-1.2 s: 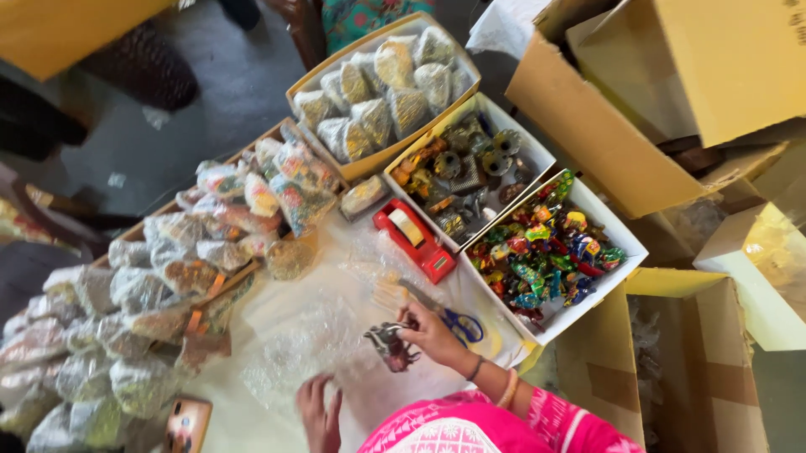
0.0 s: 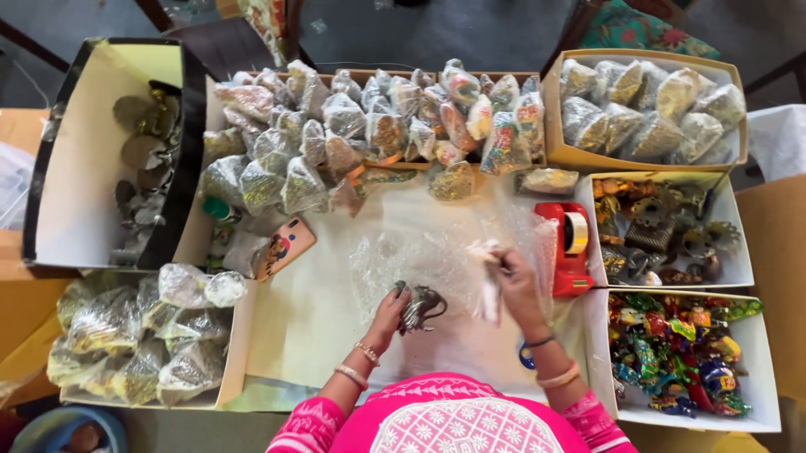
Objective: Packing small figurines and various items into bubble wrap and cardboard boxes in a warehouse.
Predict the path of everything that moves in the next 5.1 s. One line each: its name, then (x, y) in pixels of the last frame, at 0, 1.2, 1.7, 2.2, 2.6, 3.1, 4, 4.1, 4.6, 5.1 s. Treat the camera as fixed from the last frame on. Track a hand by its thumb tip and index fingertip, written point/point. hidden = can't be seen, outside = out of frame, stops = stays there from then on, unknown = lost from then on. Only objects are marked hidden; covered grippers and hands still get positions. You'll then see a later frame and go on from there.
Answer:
dark metal figurine: (419, 307) (419, 313) (401, 287) (423, 295) (410, 272) (397, 266) (400, 265) (405, 266) (402, 266) (398, 267)
small striped wiping cloth: (489, 277) (410, 284) (425, 306) (491, 293) stops
left hand: (407, 291)/(412, 298) (411, 291)/(418, 301) (381, 284)/(389, 284) (403, 296)/(406, 292) (383, 312)/(378, 297) (379, 322)/(376, 306) (375, 280)/(355, 252) (390, 280)/(379, 249) (396, 285)/(398, 263) (402, 282)/(400, 262)
right hand: (491, 265)/(489, 257) (419, 273)/(421, 283) (432, 310)/(431, 304) (416, 315)/(428, 289) (410, 293)/(416, 266) (406, 291)/(404, 245) (412, 286)/(414, 253) (414, 287)/(414, 253) (445, 270)/(453, 247) (436, 268)/(439, 267)

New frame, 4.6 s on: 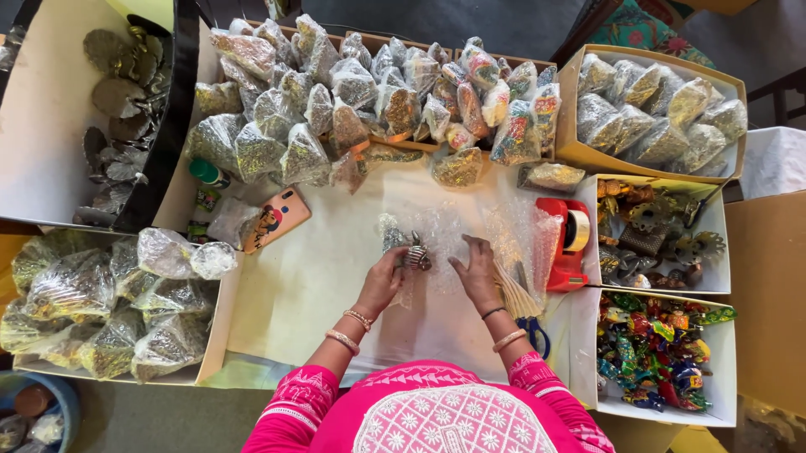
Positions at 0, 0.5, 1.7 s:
clear bubble wrap sheet: (426, 249) (416, 250) (402, 242)
right hand: (450, 259)/(461, 236) (439, 255)/(442, 255) (401, 237)/(399, 203)

